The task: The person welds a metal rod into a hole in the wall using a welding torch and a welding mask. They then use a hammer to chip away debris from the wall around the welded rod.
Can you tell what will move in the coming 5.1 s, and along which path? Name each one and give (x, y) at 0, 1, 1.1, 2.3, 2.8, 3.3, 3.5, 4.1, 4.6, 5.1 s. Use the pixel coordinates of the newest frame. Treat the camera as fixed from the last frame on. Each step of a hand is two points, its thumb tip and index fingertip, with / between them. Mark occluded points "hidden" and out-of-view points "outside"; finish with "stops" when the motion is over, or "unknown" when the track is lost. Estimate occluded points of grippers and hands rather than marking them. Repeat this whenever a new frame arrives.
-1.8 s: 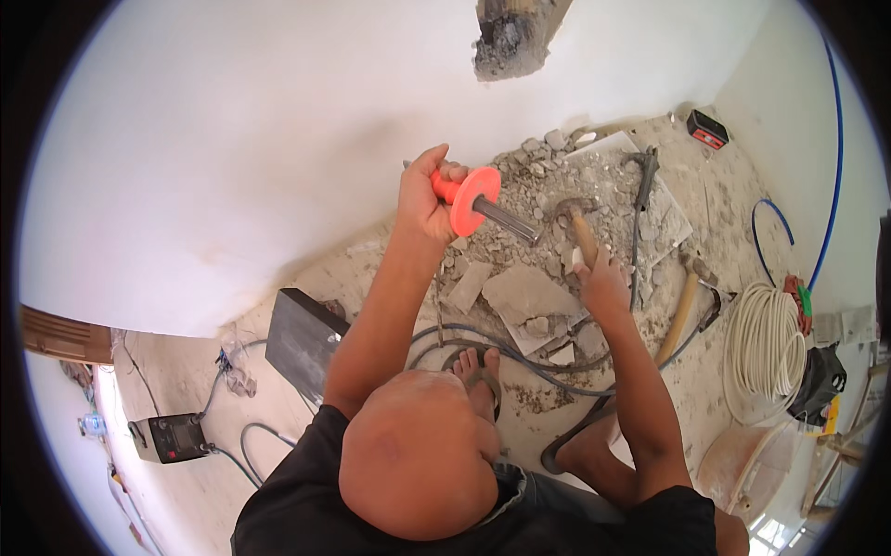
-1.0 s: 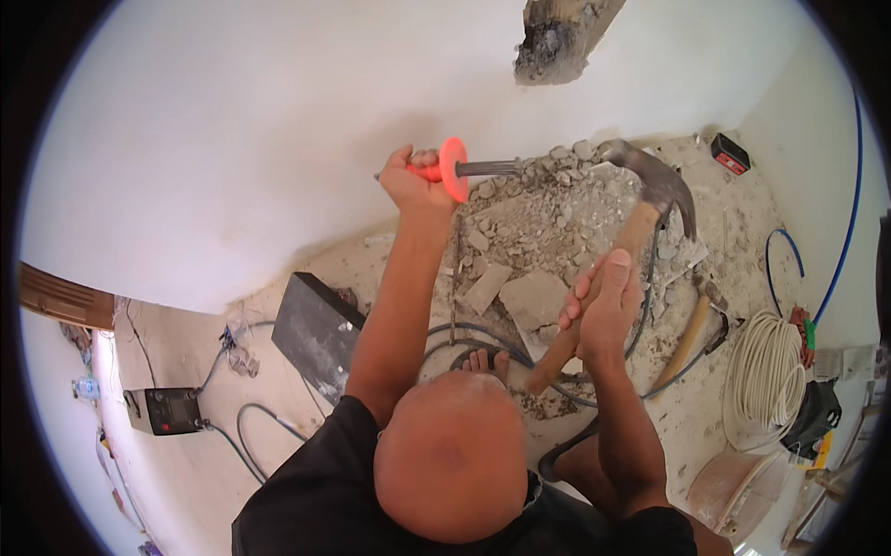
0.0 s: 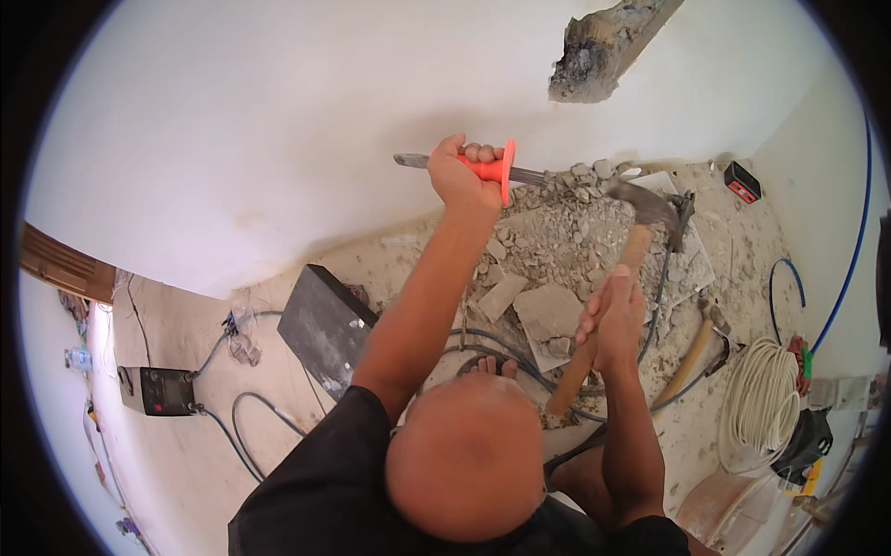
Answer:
steel chisel with orange hand guard: (480, 170) (590, 118) (588, 117) (574, 109) stops
claw hammer with wooden handle: (631, 257) (645, 165) (644, 168) (582, 212) (589, 232) (618, 220) (625, 250) (628, 263) (633, 256) (636, 262)
left hand: (468, 141)/(467, 156) (565, 89)/(583, 106) (558, 91)/(578, 105) (549, 86)/(564, 87) (550, 86)/(564, 87) (510, 195)/(510, 198) (479, 264)/(477, 268) (511, 325)/(508, 311) (526, 300)/(523, 290) (530, 313)/(533, 285)
right hand: (606, 269)/(593, 290) (596, 149)/(607, 153) (594, 150)/(606, 154) (579, 231)/(595, 221) (585, 234)/(595, 222) (616, 243)/(631, 225) (639, 272)/(641, 256) (671, 304)/(678, 307) (626, 290)/(632, 285) (624, 286)/(630, 277)

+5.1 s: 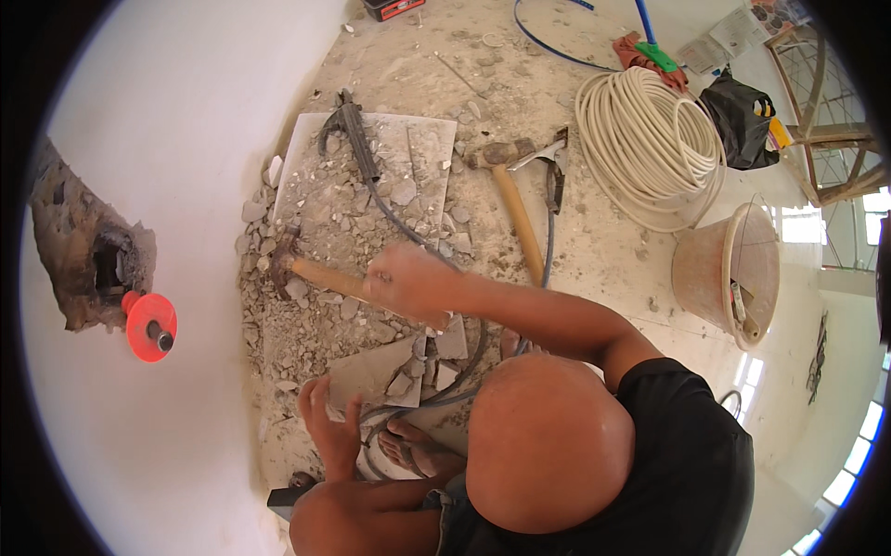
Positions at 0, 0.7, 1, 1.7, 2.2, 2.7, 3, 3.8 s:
claw hammer with wooden handle: (341, 282) (337, 375) stops
metal welding ground clamp: (551, 167) (541, 162) (296, 289) (188, 383) (174, 384) (171, 377) (172, 367) (167, 362)
left hand: (351, 398)/(326, 383) (338, 398)/(324, 388) (338, 399)/(321, 349) (189, 369)/(218, 331) (196, 374)/(216, 328) (201, 363)/(217, 331) (202, 354)/(221, 326) (243, 411)/(266, 391)
right hand: (375, 283)/(376, 256) (531, 160)/(545, 161) (366, 293)/(337, 260) (217, 349)/(214, 309) (156, 328)/(190, 318) (148, 315)/(185, 324) (138, 293)/(176, 316) (243, 204)/(270, 197)

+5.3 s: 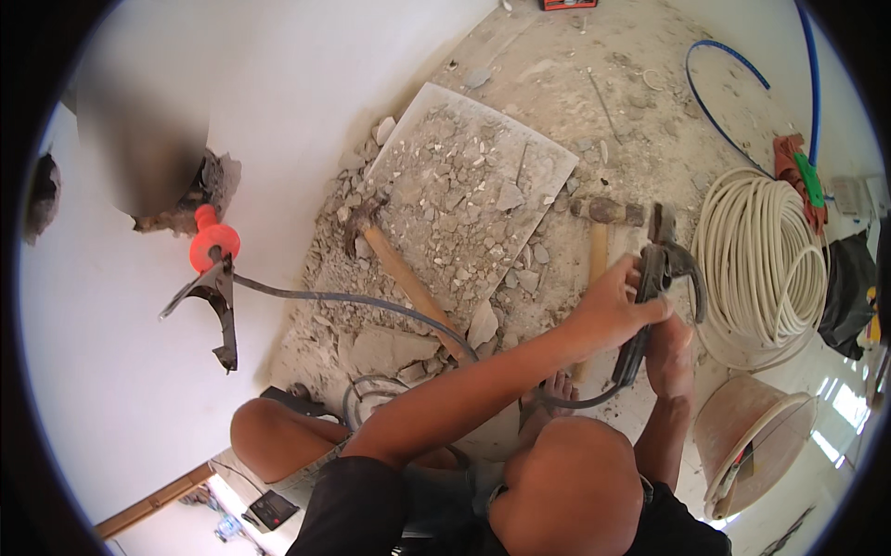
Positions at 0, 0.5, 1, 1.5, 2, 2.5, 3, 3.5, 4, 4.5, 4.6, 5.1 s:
black welding electrode holder: (649, 285) (647, 283) (666, 298) (671, 245) (654, 252) (653, 258) (645, 260) (611, 193) (234, 157) (233, 171) (229, 175) (236, 152)
thin welding rod: (603, 104) (603, 104) (607, 120) (643, 175) (636, 181) (632, 185) (621, 186) (519, 85) (192, 159) (189, 173) (190, 176) (192, 153)
left hand: (675, 296)/(658, 273) (639, 320)/(635, 276) (592, 107)/(607, 109) (609, 170)/(622, 164) (602, 196)/(617, 170) (597, 196)/(616, 165) (587, 191)/(609, 164) (396, 469)/(422, 433) (396, 504)/(389, 483) (352, 497)/(346, 469) (349, 495)/(341, 466) (349, 505)/(335, 476)
right hand: (698, 322)/(638, 283) (680, 321)/(634, 276) (694, 323)/(652, 289) (657, 270)/(651, 249) (639, 285)/(635, 254) (637, 291)/(633, 251) (645, 281)/(627, 257) (613, 275)/(589, 178) (253, 219)/(248, 101) (249, 226)/(251, 128) (248, 227)/(249, 132) (244, 212)/(258, 119)

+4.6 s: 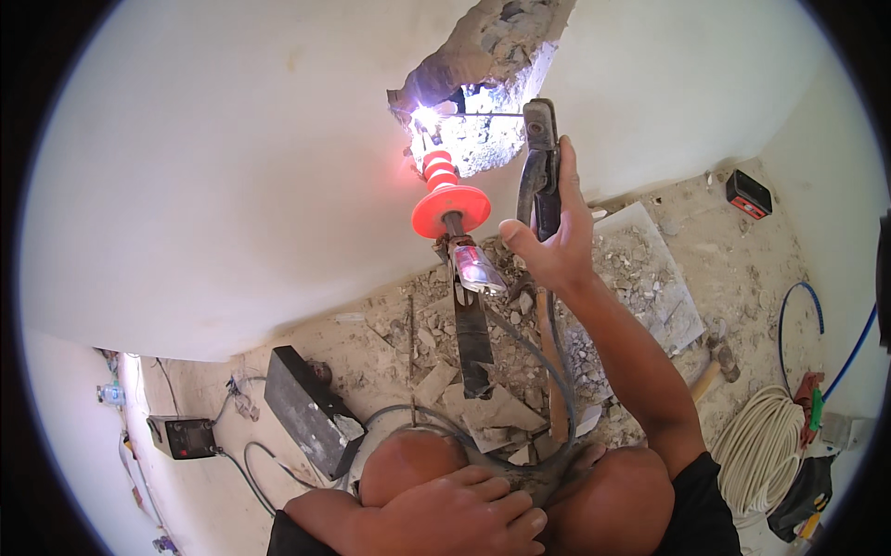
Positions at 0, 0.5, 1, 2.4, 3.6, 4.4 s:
black welding electrode holder: (542, 167) (581, 163) (545, 162) (575, 172) (545, 169) (553, 160)
thin welding rod: (477, 114) (515, 103) (485, 109) (514, 117) (496, 114) (487, 105)
black handheld welding mask: (310, 413) (310, 413) (310, 413) (310, 413) (243, 379) (170, 281)
left hand: (532, 553)/(523, 523) outside/(524, 534) (538, 555)/(508, 533) outside/(521, 548) (252, 454)/(204, 422) (200, 487)/(144, 429)
right hand: (504, 225)/(567, 144) (531, 215)/(590, 146) (511, 209)/(570, 142) (540, 215)/(589, 160) (511, 204)/(564, 154) (518, 205)/(581, 139)

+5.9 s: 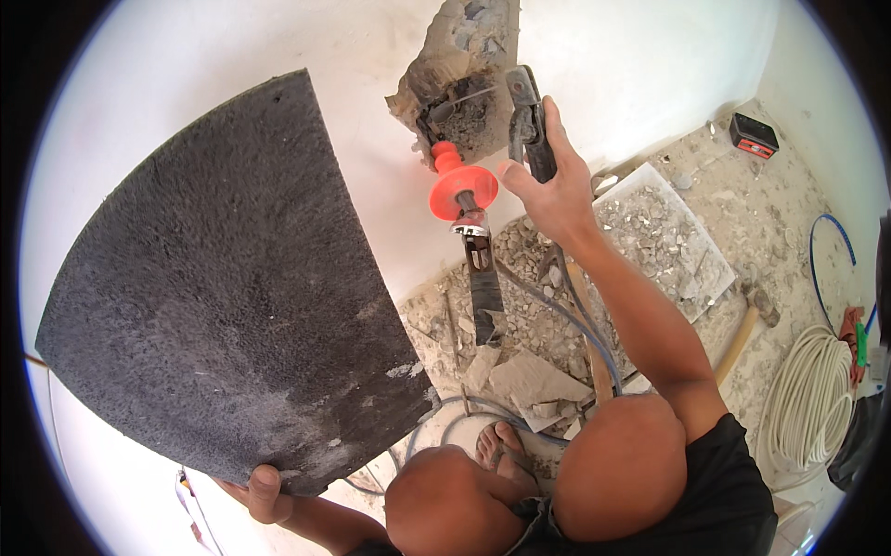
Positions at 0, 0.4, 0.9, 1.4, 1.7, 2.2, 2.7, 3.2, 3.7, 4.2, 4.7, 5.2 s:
black welding electrode holder: (530, 125) (521, 121) (530, 125) (519, 130) (533, 121) (532, 117) (514, 126) (517, 128) (521, 122) (525, 132) (539, 154) (597, 169)
black handheld welding mask: (230, 299) (237, 307) (237, 301) (240, 296) (241, 290) (239, 305) (248, 299) (255, 301) (249, 295) (243, 298) (251, 302) (241, 310)
right hand: (499, 170)/(550, 112) (499, 168)/(541, 115) (496, 168)/(549, 109) (500, 173)/(543, 104) (515, 167)/(558, 93) (500, 158)/(547, 100) (484, 169)/(537, 110) (496, 168)/(527, 103) (507, 180)/(534, 97) (516, 179)/(542, 124) (510, 198)/(536, 135) (571, 186)/(594, 151)

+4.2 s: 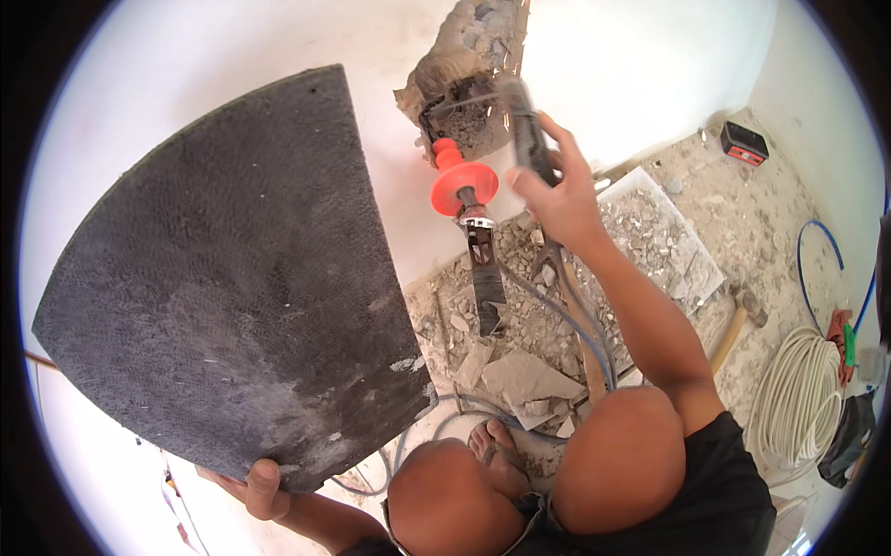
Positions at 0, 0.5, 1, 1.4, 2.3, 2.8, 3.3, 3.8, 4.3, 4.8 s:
black welding electrode holder: (528, 135) (541, 156) (596, 172) (682, 200) (687, 243) stops
thin welding rod: (464, 101) (474, 112) (479, 114) (479, 114) (479, 114) (479, 114) (479, 114) (479, 114) (479, 114) hidden
black handheld welding mask: (242, 289) (249, 295) (236, 303) (269, 364) (370, 389) stops
small sledgehammer with long pale handle: (731, 334) (731, 334) (731, 334) (731, 334) (661, 178) (604, 227) (573, 98) (591, 219) (571, 150) (568, 101)
left hand: (259, 456)/(191, 409) (259, 449)/(198, 414) (252, 449)/(197, 417) (251, 426)/(233, 411) (353, 418)/(341, 412) (360, 415)/(350, 407) stops
right hand: (520, 179)/(545, 128) (514, 197)/(540, 138) (572, 188)/(594, 155) (668, 213)/(686, 208) (685, 180)/(681, 125) (634, 231)/(604, 200) (598, 84)/(597, 26) (606, 227)/(576, 202) (594, 179)/(565, 136) (590, 116)/(581, 53)

